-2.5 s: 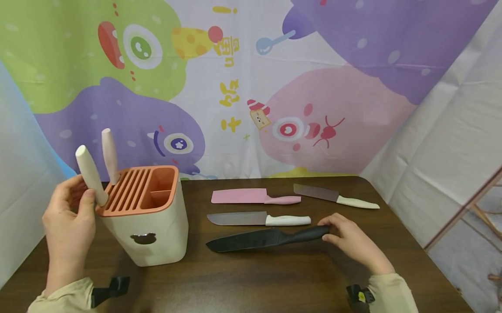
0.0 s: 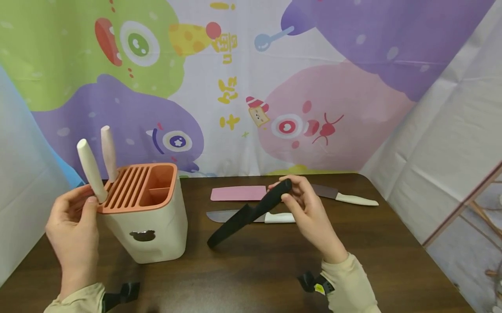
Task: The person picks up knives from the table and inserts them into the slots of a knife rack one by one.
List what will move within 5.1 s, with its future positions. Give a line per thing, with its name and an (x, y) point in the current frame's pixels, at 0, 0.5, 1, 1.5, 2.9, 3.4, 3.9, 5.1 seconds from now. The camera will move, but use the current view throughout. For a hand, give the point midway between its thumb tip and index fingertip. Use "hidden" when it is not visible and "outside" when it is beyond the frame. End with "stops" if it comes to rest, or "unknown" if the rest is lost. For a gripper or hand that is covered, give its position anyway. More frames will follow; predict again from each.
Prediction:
black knife: (251, 214) (248, 213) (246, 214) (250, 218) (250, 223) (249, 223) (243, 222) (207, 207)
left hand: (99, 188) (99, 188) (159, 188) (219, 199) (250, 207) (250, 207) (243, 203) (206, 194)
right hand: (276, 188) (265, 181) (255, 180) (248, 178) (253, 191) (252, 195) (255, 194) (270, 200)

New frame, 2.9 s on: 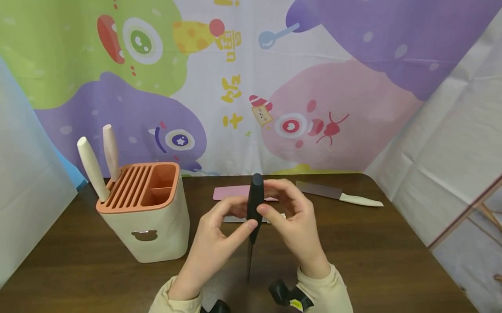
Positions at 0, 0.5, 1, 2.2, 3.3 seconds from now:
black knife: (253, 224) (252, 224) (246, 223) (210, 208) (179, 198)
left hand: (254, 208) (254, 208) (247, 203) (209, 195) (172, 187)
right hand: (257, 192) (256, 196) (259, 195) (273, 201) (284, 212)

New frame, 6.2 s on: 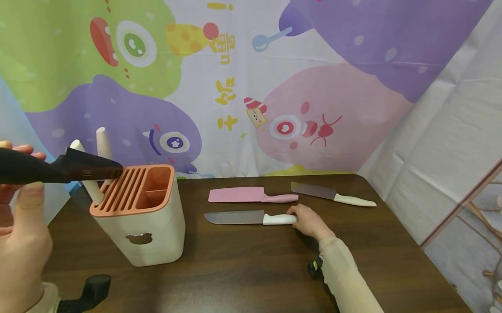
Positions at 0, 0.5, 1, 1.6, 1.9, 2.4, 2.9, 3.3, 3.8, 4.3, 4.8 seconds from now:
black knife: (61, 170) (58, 173) (55, 176) (68, 173) (76, 172) (82, 174) (87, 174) (91, 173) (95, 171) (97, 168) (97, 167)
white-handled steel knife: (259, 217) (259, 218) (259, 217) (259, 216) (259, 214) (258, 210) (257, 208) (254, 205) stops
right hand: (287, 217) (286, 217) (286, 217) (287, 214) (287, 211) (286, 205) (283, 201) (279, 197) (275, 195) (272, 193) (270, 191)

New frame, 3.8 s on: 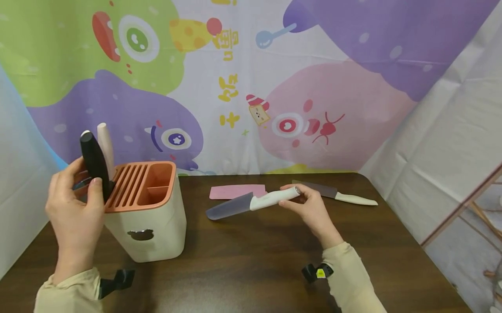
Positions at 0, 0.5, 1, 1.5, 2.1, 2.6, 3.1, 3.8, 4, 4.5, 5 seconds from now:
white-handled steel knife: (253, 203) (252, 202) (253, 202) (251, 204) (247, 207) (251, 214) (252, 216) (250, 217) (251, 217) (247, 216) (241, 216)
left hand: (98, 166) (97, 171) (100, 177) (129, 182) (181, 188) (207, 195) (242, 203) (249, 209) (250, 208) (246, 202) (241, 200)
right hand: (276, 194) (274, 191) (272, 189) (267, 187) (260, 184) (255, 186) (251, 185) (249, 190) (250, 191) (249, 195) (246, 197)

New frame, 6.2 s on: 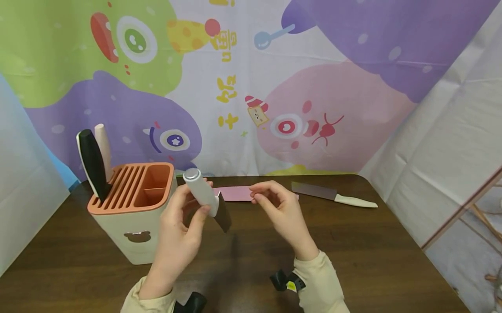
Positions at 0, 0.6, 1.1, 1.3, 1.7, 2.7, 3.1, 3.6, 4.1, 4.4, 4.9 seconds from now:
white-handled steel knife: (212, 203) (195, 198) (181, 189) (166, 186) (149, 181) (105, 175) (89, 172) (78, 174) (71, 174) stops
left hand: (209, 192) (190, 187) (172, 179) (156, 178) (135, 172) (73, 170) (56, 172) (47, 175) (44, 175) (48, 175) (54, 175)
right hand: (250, 191) (254, 188) (271, 186) (274, 189) (275, 191) (282, 190) (284, 191) (284, 191) (280, 194) (281, 195) (284, 196)

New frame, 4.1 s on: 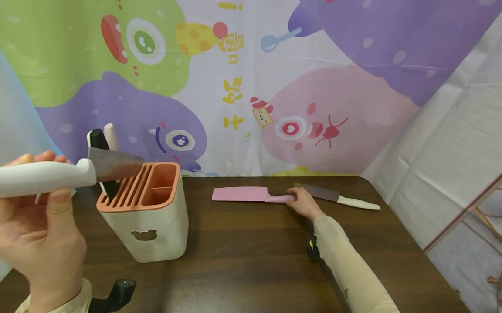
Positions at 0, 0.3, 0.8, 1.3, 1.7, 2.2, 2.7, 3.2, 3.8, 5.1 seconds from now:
white-handled steel knife: (85, 172) (84, 172) (84, 174) (88, 176) (91, 176) (96, 174) (98, 174) (101, 171) stops
left hand: (60, 173) (63, 172) (69, 173) (80, 168) (90, 166) (99, 168) (107, 171) (111, 170) (111, 170) (110, 180)

